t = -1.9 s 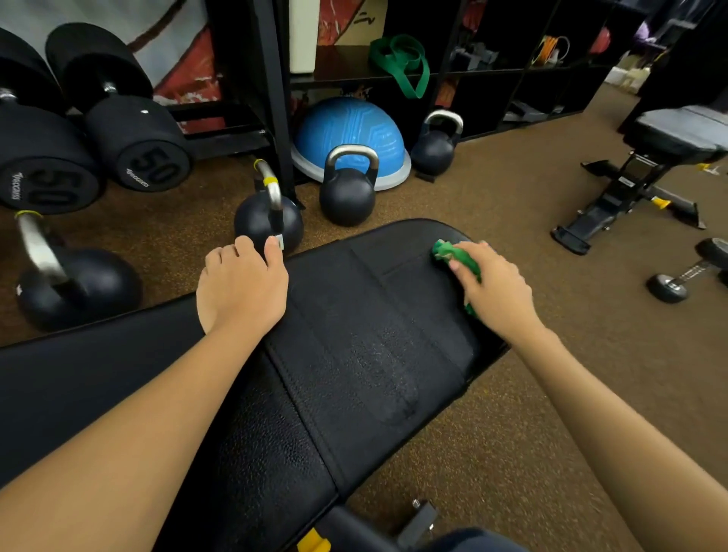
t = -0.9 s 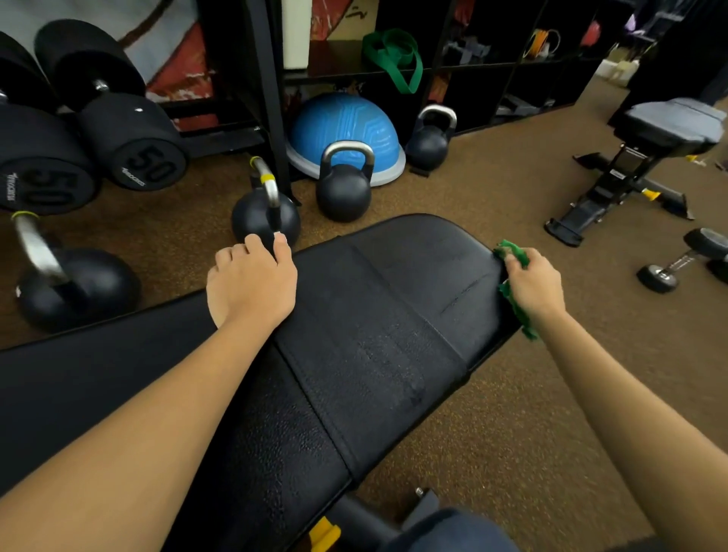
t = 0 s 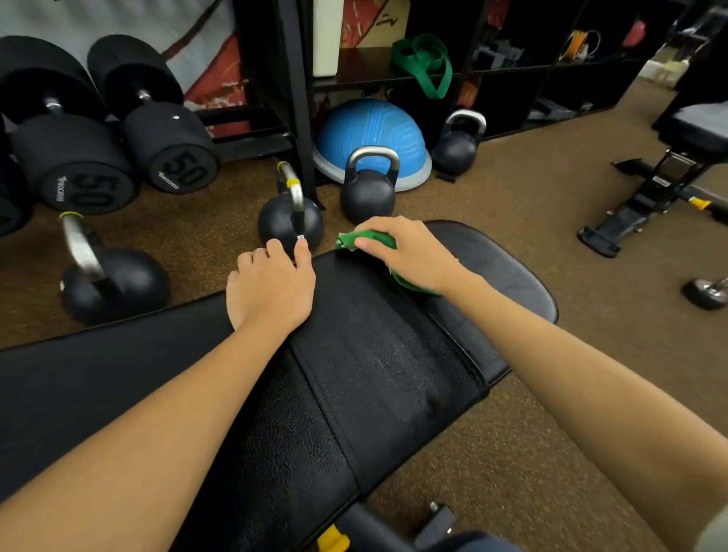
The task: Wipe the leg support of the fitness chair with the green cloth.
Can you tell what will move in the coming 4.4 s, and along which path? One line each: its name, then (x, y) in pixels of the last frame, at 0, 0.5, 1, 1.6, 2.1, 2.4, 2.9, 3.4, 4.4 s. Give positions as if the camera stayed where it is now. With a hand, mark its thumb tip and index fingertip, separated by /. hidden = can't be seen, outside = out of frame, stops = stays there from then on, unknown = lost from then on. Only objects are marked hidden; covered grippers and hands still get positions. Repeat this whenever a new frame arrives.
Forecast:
green cloth: (378, 244) (457, 359) (383, 262) (512, 360) (469, 241) (536, 272) (366, 264) (441, 272) (486, 286)
right hand: (358, 242)/(352, 239) (464, 370)/(444, 356) (374, 266)/(360, 251) (495, 355)/(475, 327) (465, 241)/(459, 230) (531, 251)/(529, 248) (357, 266)/(352, 251) (423, 260)/(419, 249) (458, 260)/(470, 243)

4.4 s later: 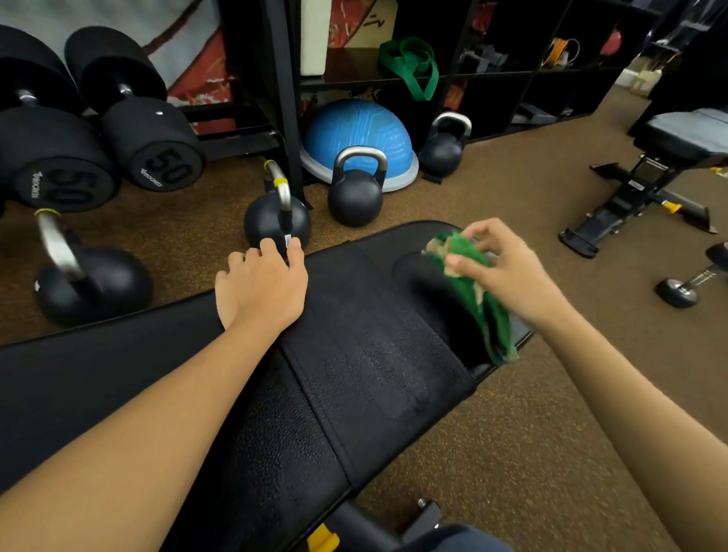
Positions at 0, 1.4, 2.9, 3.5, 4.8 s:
green cloth: (473, 285) (474, 232) (480, 264) (435, 323) (510, 262)
right hand: (446, 260)/(457, 243) (481, 244)/(475, 223) (483, 281)/(475, 253) (442, 341)/(426, 308) (515, 276)/(513, 253)

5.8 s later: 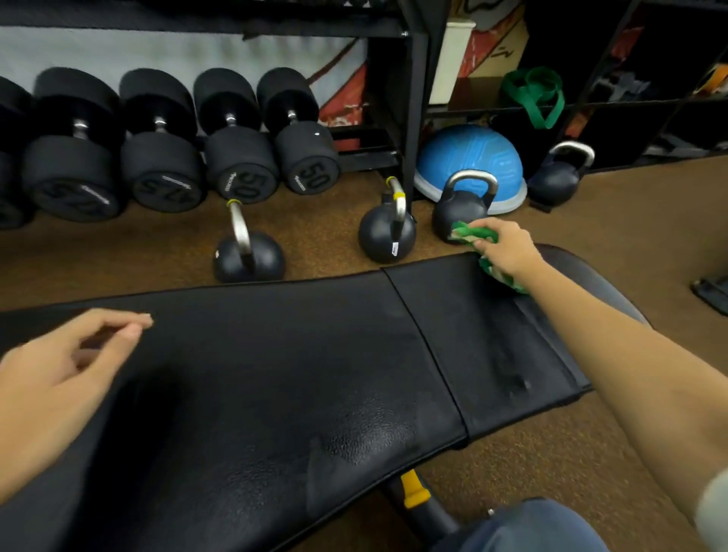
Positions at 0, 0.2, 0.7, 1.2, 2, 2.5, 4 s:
green cloth: (479, 240) (433, 246) (347, 354) (387, 411) (238, 517) outside hidden
left hand: (122, 340)/(133, 322) (127, 370)/(144, 350) (145, 503)/(164, 460) outside outside outside unknown
right hand: (479, 243)/(472, 229) (437, 250)/(425, 235) (359, 367)/(338, 342) (389, 428)/(378, 387) (242, 533)/(225, 482) outside/(72, 521) unknown

